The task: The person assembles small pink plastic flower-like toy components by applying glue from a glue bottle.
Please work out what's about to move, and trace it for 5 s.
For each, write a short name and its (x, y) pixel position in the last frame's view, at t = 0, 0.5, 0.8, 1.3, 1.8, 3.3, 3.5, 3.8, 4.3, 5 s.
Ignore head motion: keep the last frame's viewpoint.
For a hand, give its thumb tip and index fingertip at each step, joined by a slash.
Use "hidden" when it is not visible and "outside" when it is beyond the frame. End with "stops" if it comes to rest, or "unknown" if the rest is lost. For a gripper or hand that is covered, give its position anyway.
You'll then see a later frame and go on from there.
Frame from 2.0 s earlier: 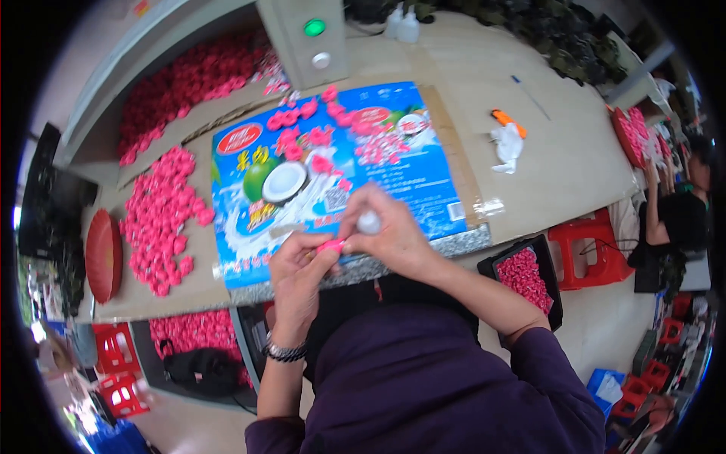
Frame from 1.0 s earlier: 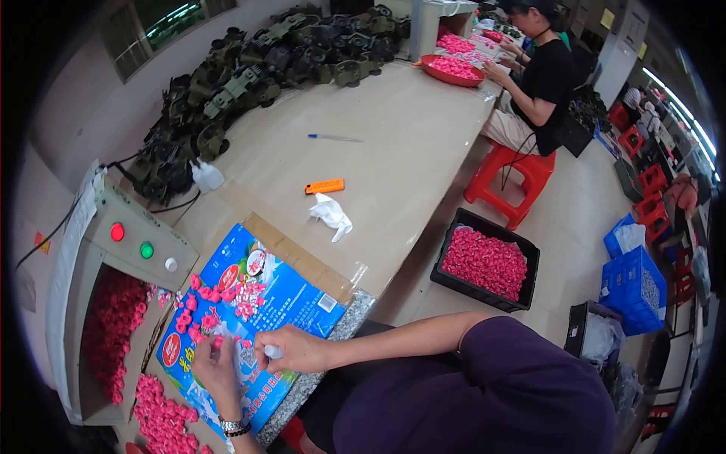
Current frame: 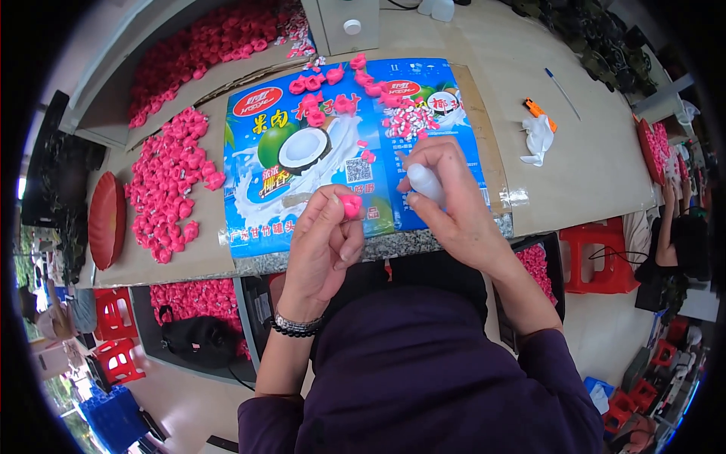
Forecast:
small white glue bottle: (425, 184) (407, 203) (404, 206) (413, 199) hidden (385, 160) (410, 168) (408, 190) (406, 186) (410, 196)
pink plastic toy piece: (351, 205) (338, 220) (342, 224) (338, 210) (339, 211) (323, 218) (332, 214) (344, 213) (354, 220) (358, 221)
tiny pink and white insert: (368, 157) (368, 157) (368, 157) (368, 157) (368, 157) hidden (372, 183) (362, 204) (369, 213) (374, 219)
left hand: (331, 194)/(351, 197) (314, 196)/(346, 218) (319, 197)/(350, 220) (324, 207)/(341, 203) (330, 212)/(337, 204) (317, 218)/(324, 210) (326, 214)/(335, 205) (339, 214)/(344, 204) (353, 218)/(352, 209) (365, 224)/(357, 212)
right hand: (412, 196)/(412, 166) (420, 207)/(414, 189) (416, 208)/(406, 193) (420, 202)/(416, 188) unknown

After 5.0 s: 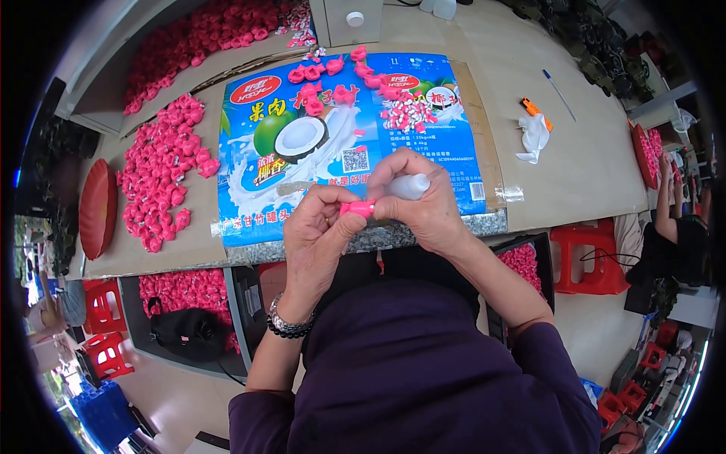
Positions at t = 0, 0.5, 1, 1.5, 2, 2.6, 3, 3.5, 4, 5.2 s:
small white glue bottle: (408, 187) (393, 190) (396, 181) (410, 180) (425, 161) (410, 189) (404, 191) (416, 183) (414, 184) (352, 129)
pink plastic toy piece: (313, 108) (313, 108) (313, 108) (329, 140) (351, 182) (340, 210) (342, 213) (339, 195) (336, 195) (319, 205)
left hand: (362, 214)/(354, 202) (347, 214)/(341, 203) (237, 129)/(241, 106) (329, 110)/(333, 92) (344, 186)/(349, 179) (322, 189)/(347, 205) (325, 191)/(348, 210) (332, 196)/(340, 187) (335, 201)/(334, 186) (312, 208)/(319, 196)
right hand: (368, 211)/(376, 183) (357, 211)/(362, 184) (365, 194)/(363, 175) (377, 192)/(381, 164) (420, 178)/(420, 143) (416, 196)/(417, 174) (415, 195)/(409, 178) (422, 190)/(423, 170) (419, 192)/(420, 171) (365, 129)/(367, 124)

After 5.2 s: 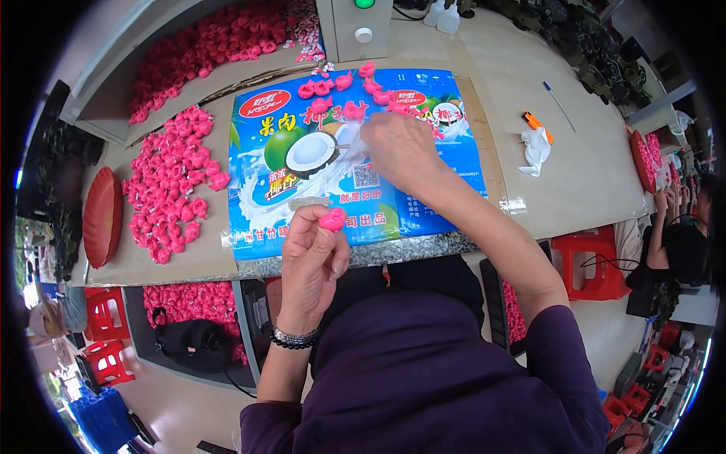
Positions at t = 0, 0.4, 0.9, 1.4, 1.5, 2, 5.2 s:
small white glue bottle: (361, 145) (395, 188) (402, 192) (403, 198) (405, 196) (399, 197) (429, 170)
pink plastic toy piece: (332, 220) (340, 212) (357, 226) (357, 231) (359, 229) (351, 225) hidden
tiny pink and white insert: hidden (352, 199) (371, 222) (372, 229) (373, 227) (365, 221) hidden
left hand: (326, 223)/(331, 212) (337, 218)/(339, 206) (358, 229)/(356, 217) (361, 232)/(359, 221) (364, 231)/(361, 223) (355, 227)/(352, 217) unknown
right hand: (374, 145)/(375, 140) (363, 200)/(365, 188) (368, 229)/(380, 212) (368, 238)/(380, 211) (368, 236)/(383, 210) (362, 229)/(379, 207) (403, 177)/(410, 169)

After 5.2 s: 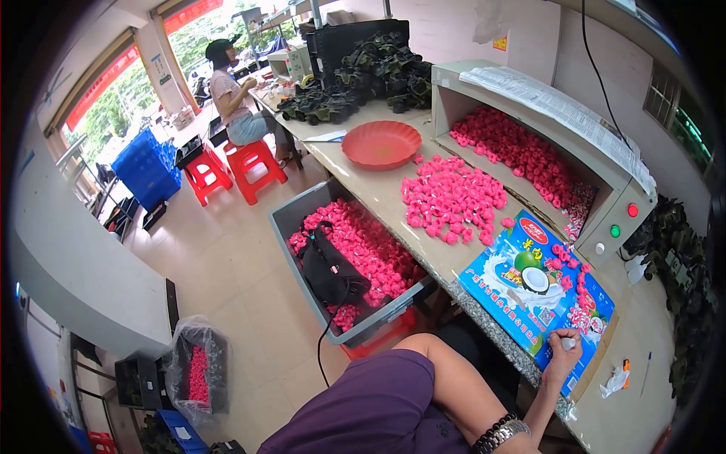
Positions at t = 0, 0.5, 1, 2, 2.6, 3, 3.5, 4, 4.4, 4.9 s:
small white glue bottle: (567, 343) (569, 344) (567, 342) (568, 342) (585, 338) (584, 332) (577, 311) (572, 304) (563, 305) (562, 306)
pink plastic toy piece: (566, 283) (566, 283) (566, 283) (566, 283) (566, 296) (565, 308) (541, 272) (538, 279) stops
right hand: (553, 335)/(560, 334) (554, 335)/(561, 335) (553, 334)/(560, 333) (553, 335)/(561, 334) (569, 329)/(576, 330) (579, 328)/(590, 318) (567, 317)/(583, 298) (568, 310)/(577, 301) (563, 313)/(570, 301) (562, 313)/(569, 303)

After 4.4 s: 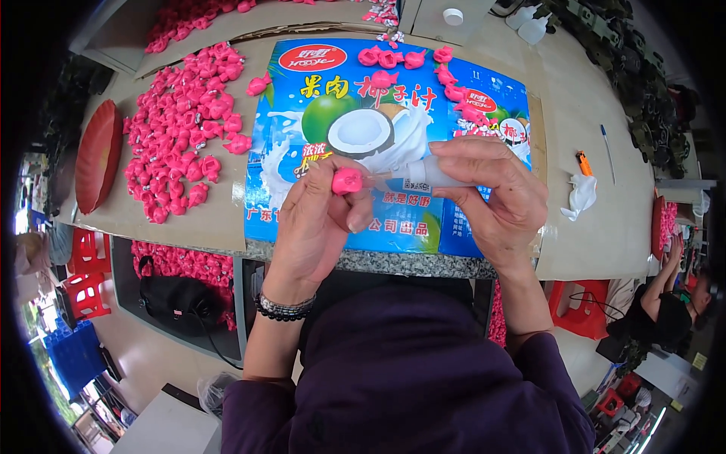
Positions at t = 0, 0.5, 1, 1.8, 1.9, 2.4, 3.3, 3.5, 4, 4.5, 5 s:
small white glue bottle: (437, 173) (437, 175) (449, 175) (443, 180) (444, 180) (488, 150) (463, 170) (503, 174) (521, 170) (489, 159) (474, 163)
pink plastic toy piece: (347, 180) (350, 182) (357, 175) (357, 176) (358, 178) (344, 174) (378, 188) (402, 187) (423, 181) (385, 160) (409, 168)
tiny pink and white insert: hidden hidden hidden hidden hidden hidden hidden hidden (469, 169) (434, 151) (420, 166)
left hand: (307, 157)/(363, 178) (310, 159)/(368, 178) (345, 177)/(355, 154) (363, 193)/(347, 165) (363, 192)/(347, 165) (331, 184)/(331, 164) (367, 197)/(362, 180) (400, 192)/(401, 177) (424, 178)/(432, 164) (369, 161)/(378, 136) (401, 173)/(406, 153)
right hand: (445, 180)/(447, 163) (444, 183)/(446, 167) (448, 187)/(461, 169) (444, 193)/(458, 175) (449, 192)/(461, 173) (460, 154)/(478, 144) (429, 176)/(428, 164) (457, 178)/(460, 162) (472, 174)/(485, 166) (431, 159)/(442, 147) (420, 178)/(439, 167)

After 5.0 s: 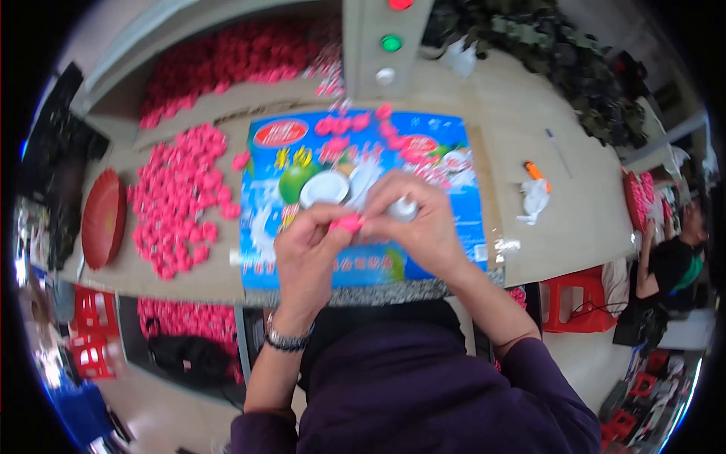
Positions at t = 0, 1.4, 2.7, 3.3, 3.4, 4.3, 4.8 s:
small white glue bottle: (402, 208) (411, 223) (453, 211) (507, 174) (519, 143) (553, 54) (438, 236)
pink plastic toy piece: (347, 224) (363, 240) hidden hidden hidden hidden hidden
tiny pink and white insert: (362, 220) (373, 237) hidden hidden hidden hidden hidden
handful of pink plastic toy pieces: (341, 129) (341, 129) (358, 142) (348, 174) (344, 175) (344, 240) (384, 279)
left hand: (349, 228)/(351, 213) (360, 244)/(361, 229) (356, 163)/(349, 136) (347, 188)/(342, 166) (345, 186)/(341, 165) (334, 188)/(356, 204) (394, 233)/(399, 240)
right hand: (363, 230)/(375, 218) (370, 244)/(390, 228) (430, 214)/(437, 209) (480, 169)/(488, 163) (493, 135)/(500, 125) (530, 46)/(534, 36) (398, 254)/(398, 226)

